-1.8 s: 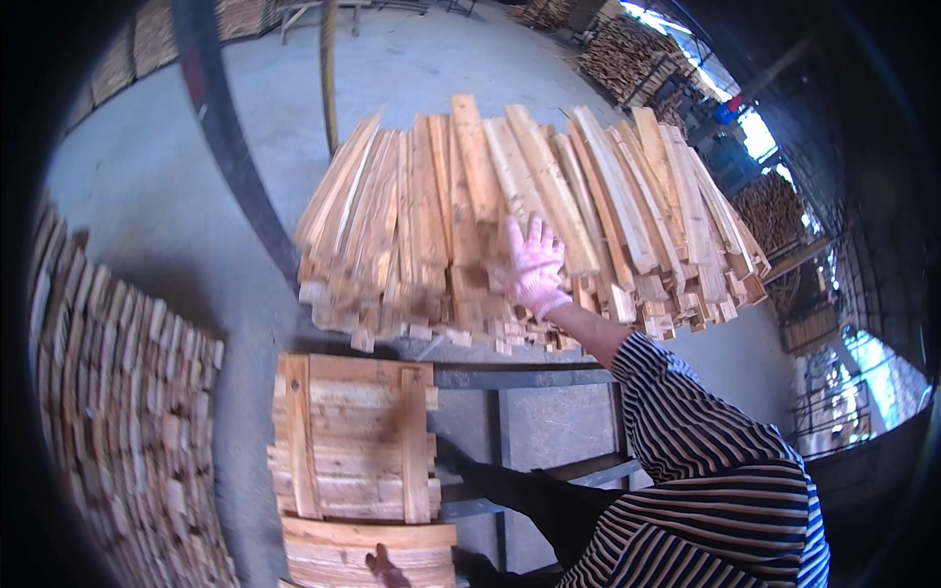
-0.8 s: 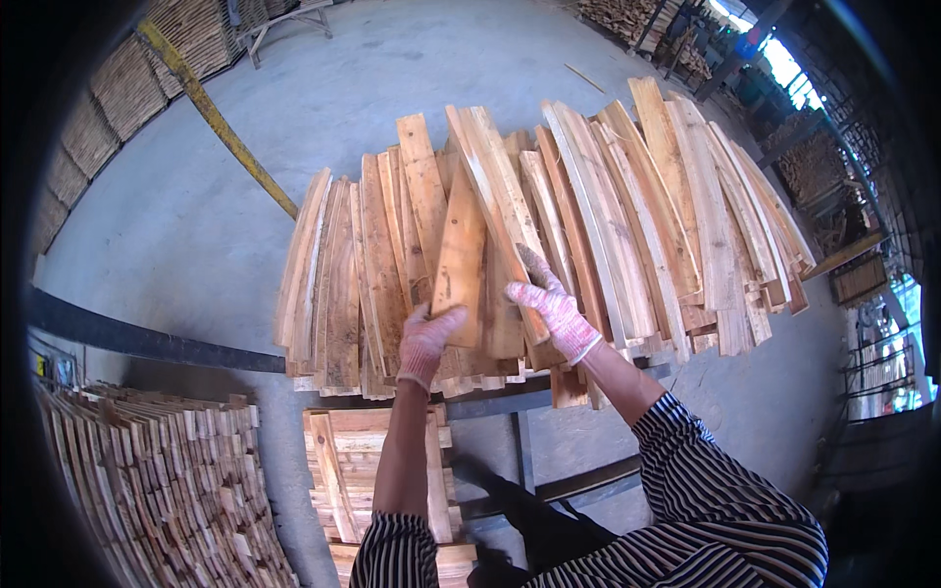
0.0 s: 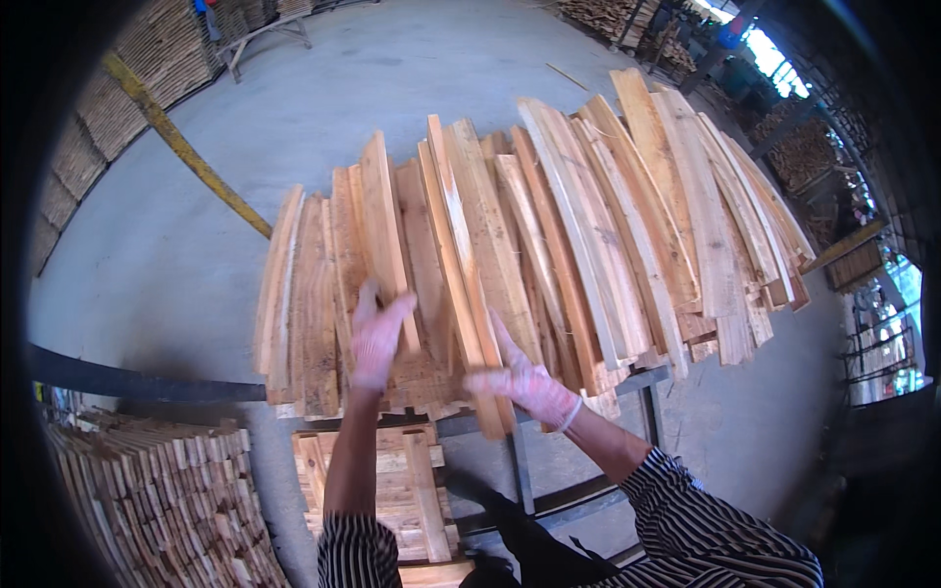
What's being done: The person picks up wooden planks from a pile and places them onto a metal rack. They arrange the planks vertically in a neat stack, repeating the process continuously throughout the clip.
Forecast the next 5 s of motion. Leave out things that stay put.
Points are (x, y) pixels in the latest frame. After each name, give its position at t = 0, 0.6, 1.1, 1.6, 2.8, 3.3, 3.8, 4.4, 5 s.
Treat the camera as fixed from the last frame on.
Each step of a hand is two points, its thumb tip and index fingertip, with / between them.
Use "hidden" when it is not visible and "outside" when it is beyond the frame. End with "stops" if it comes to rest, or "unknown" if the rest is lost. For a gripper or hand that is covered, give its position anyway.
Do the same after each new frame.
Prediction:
bunch of wooden planks: (463, 272) (374, 471) (354, 560) (347, 584) (398, 587) (382, 573) (370, 568) (376, 544) (376, 544)
left hand: (413, 304)/(377, 284) (377, 495)/(392, 463) (366, 579)/(340, 556) outside/(355, 582) outside/(388, 586) (370, 582)/(376, 567) (360, 576)/(371, 557) (394, 586)/outside outside
right hand: (464, 384)/(488, 317) (486, 569)/(475, 490) (377, 570)/(347, 533) (374, 584)/(341, 552) (399, 552)/(372, 539) (393, 572)/(366, 551) (395, 576)/(374, 558) (391, 522)/(367, 508) (410, 537)/(387, 516)

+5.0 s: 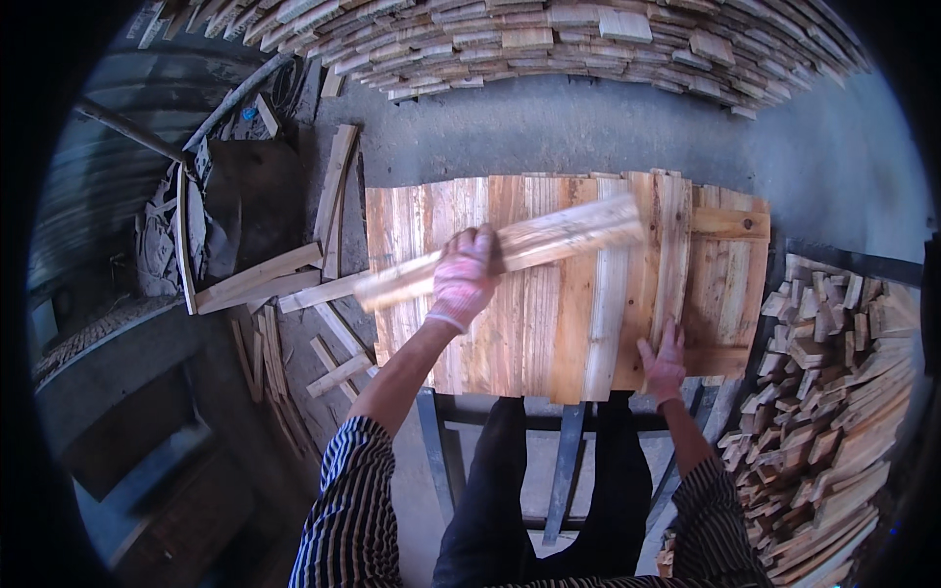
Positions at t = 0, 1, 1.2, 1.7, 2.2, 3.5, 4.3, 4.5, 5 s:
pair of pale narrow planks: (500, 250) (517, 194) stops
bunch of wooden planks: hidden (854, 495) (854, 495) (855, 514) hidden (821, 507) (826, 425) (790, 287) (595, 228)
left hand: (493, 272)/(487, 224) (529, 301)/(521, 247) (570, 353)/(561, 307) (817, 495)/(824, 460) (820, 513)/(838, 478) (777, 544)/(817, 514) (825, 510)/(832, 381) (726, 518)/(755, 400) (616, 329)/(618, 313)
right hand: (642, 342)/(673, 316) (751, 432)/(784, 430) (846, 450)/(863, 470) (846, 525)/(843, 521) unknown

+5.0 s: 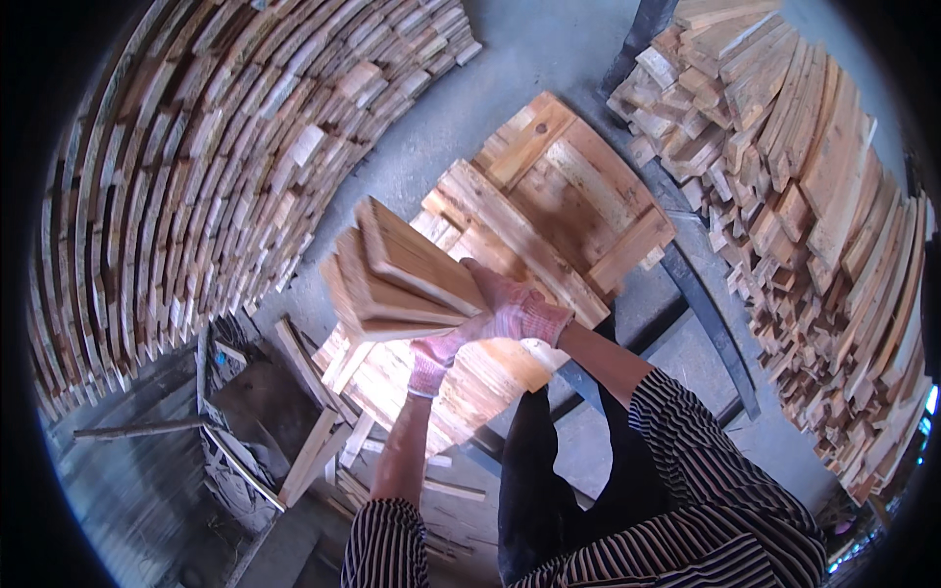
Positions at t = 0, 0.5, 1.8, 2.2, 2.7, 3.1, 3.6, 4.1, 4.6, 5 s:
bunch of wooden planks: (404, 279) (504, 279) (595, 161) (617, 183) stops
brown wooden plank: hidden hidden hidden hidden (773, 75) (730, 139) (574, 269) (613, 162) (603, 165) (603, 165)
bunch of wooden planks: hidden hidden hidden hidden hidden hidden hidden hidden (717, 74) (709, 48)
left hand: (469, 326)/(469, 312) (483, 271)/(501, 265) (558, 257)/(504, 231) (550, 220)/(516, 211) (747, 110)/(713, 92) (648, 244)/(604, 222) (359, 246)/(401, 239) (556, 285)/(517, 263) (585, 220)/(550, 202) (725, 108)/(710, 46)
right hand: (463, 342)/(467, 260) (553, 225)/(559, 188) (588, 192)/(592, 156) (582, 211)/(584, 180) (693, 269)/(695, 247) (740, 161)/(757, 95) (598, 312)/(580, 257) (625, 184)/(622, 158) (621, 196)/(614, 168) (680, 272)/(705, 235)

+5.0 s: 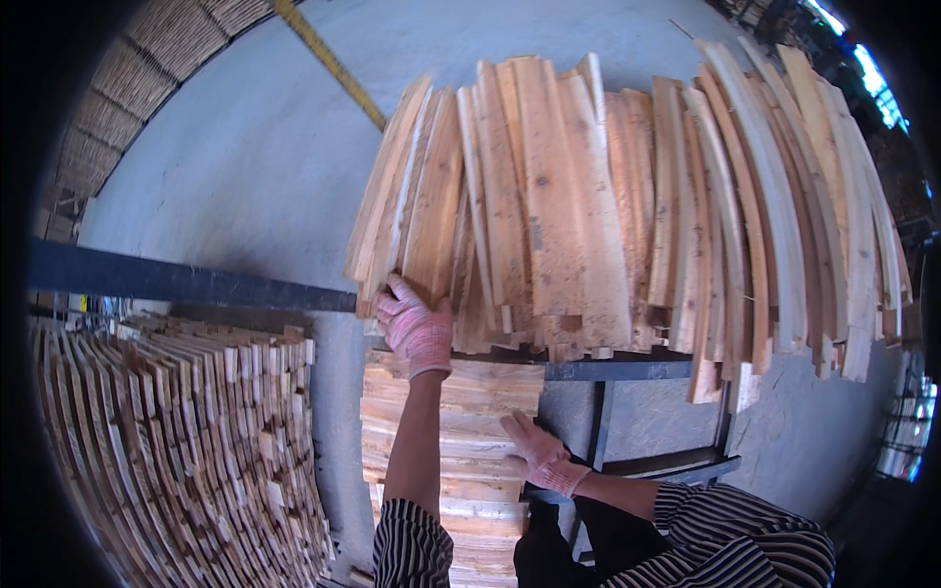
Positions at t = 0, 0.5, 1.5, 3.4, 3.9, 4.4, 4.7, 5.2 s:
bunch of wooden planks: (429, 198) (412, 206) (477, 384) (496, 552) (507, 535) (507, 535) (507, 535) (503, 528)
flat wooden plank: (493, 184) (485, 169) (512, 436) (446, 473) (421, 446) (410, 440) (414, 430) (404, 430)
left hand: (446, 304)/(389, 276) (418, 318)/(383, 301) (479, 422)/(512, 413) (492, 584)/(459, 582) (449, 550)/(412, 555) (403, 548)/(379, 540) (402, 542)/(377, 535) (489, 552)/(457, 552)
right hand: (508, 455)/(508, 413) (485, 253)/(502, 201) (514, 522)/(535, 447) (464, 481)/(428, 470) (430, 442)/(403, 444) (421, 433)/(392, 434) (429, 425)/(392, 425) (492, 524)/(463, 526)

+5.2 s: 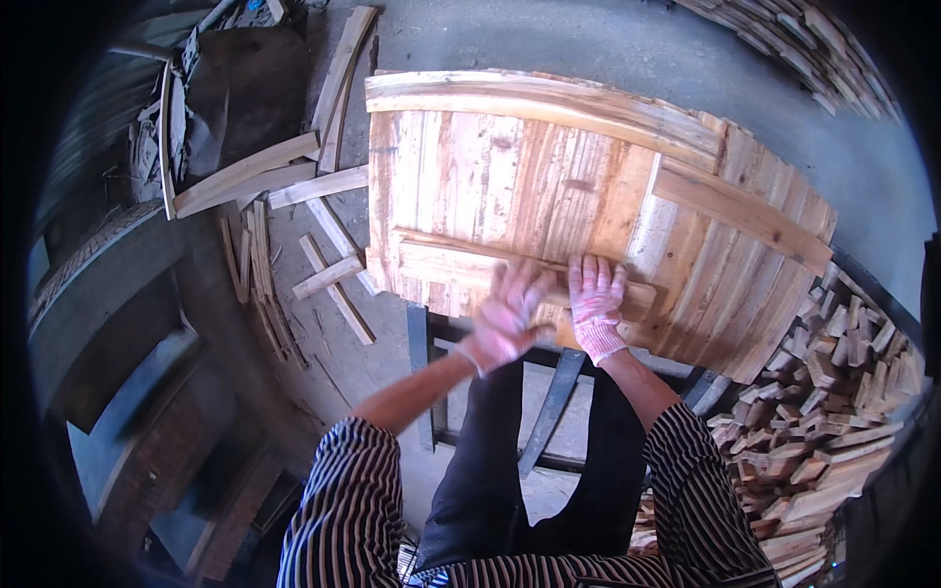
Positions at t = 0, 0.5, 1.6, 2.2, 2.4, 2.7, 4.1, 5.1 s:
bunch of wooden planks: (522, 279) (516, 277) (499, 283) stops
bunch of wooden planks: hidden hidden (830, 479) (846, 481) (837, 512) (847, 515) (865, 466) (820, 507)
left hand: (555, 326)/(554, 271) (514, 283)/(522, 251) (450, 298)/(465, 248) (698, 378)/(723, 339) (801, 475)/(823, 448) (816, 459)/(850, 440) (853, 457)/(847, 446) (754, 526)/(765, 465)
right hand: (572, 297)/(575, 255) (704, 329)/(720, 284) (701, 338)/(710, 310) (803, 475)/(817, 489) (813, 524)/(811, 515) (819, 516)/(818, 523) (854, 462)/(836, 457) (726, 548)/(743, 508)

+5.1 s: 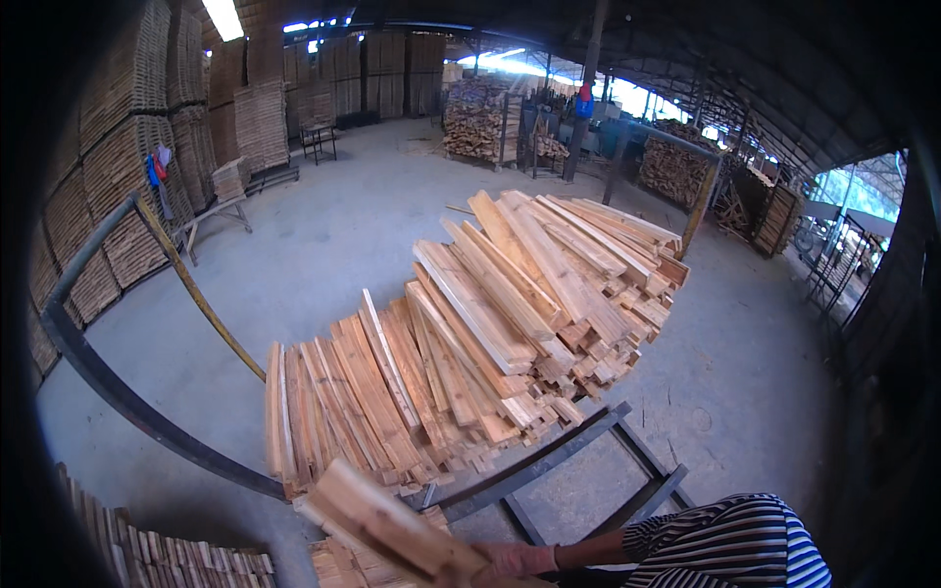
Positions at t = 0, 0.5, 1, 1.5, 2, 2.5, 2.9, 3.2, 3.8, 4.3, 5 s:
bunch of wooden planks: (390, 529) outside outside outside outside outside outside outside outside outside hidden
wide reddish wooden plank: hidden hidden hidden hidden hidden hidden hidden hidden hidden (378, 441) (352, 382)
left hand: (451, 563)/(436, 554) outside outside outside outside outside outside outside outside outside (357, 460)/(342, 458)
right hand: (473, 586)/(461, 559) outside outside outside outside outside outside outside outside (434, 550)/(420, 520) (399, 458)/(397, 417)

